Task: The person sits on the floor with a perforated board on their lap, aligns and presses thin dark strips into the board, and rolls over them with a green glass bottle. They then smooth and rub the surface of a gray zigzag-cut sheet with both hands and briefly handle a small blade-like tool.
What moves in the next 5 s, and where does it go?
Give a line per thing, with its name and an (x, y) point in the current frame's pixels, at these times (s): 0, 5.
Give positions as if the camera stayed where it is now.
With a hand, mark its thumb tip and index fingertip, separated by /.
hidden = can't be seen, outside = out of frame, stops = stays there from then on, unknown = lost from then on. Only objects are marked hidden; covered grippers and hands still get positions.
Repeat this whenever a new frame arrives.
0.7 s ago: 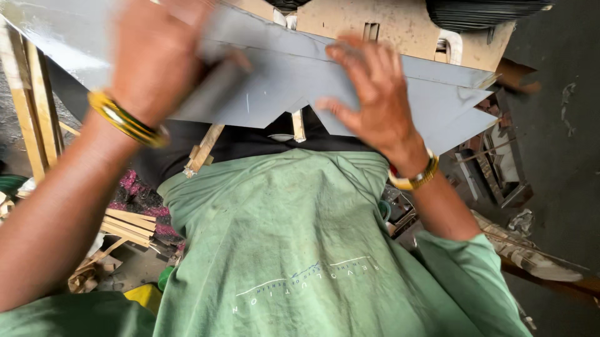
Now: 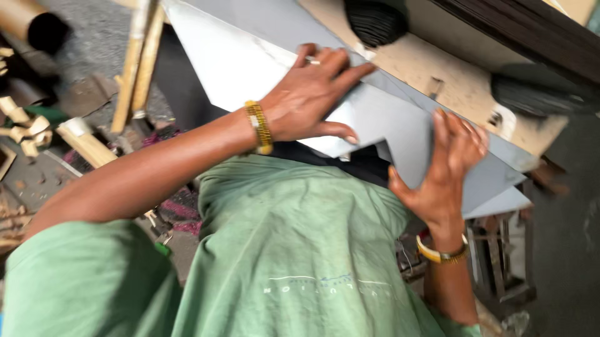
gray zigzag-cut sheet: (361, 112) (340, 95)
stack of long dark strips: (525, 36) (491, 10)
right hand: (385, 167)/(434, 114) (488, 43)/(495, 33)

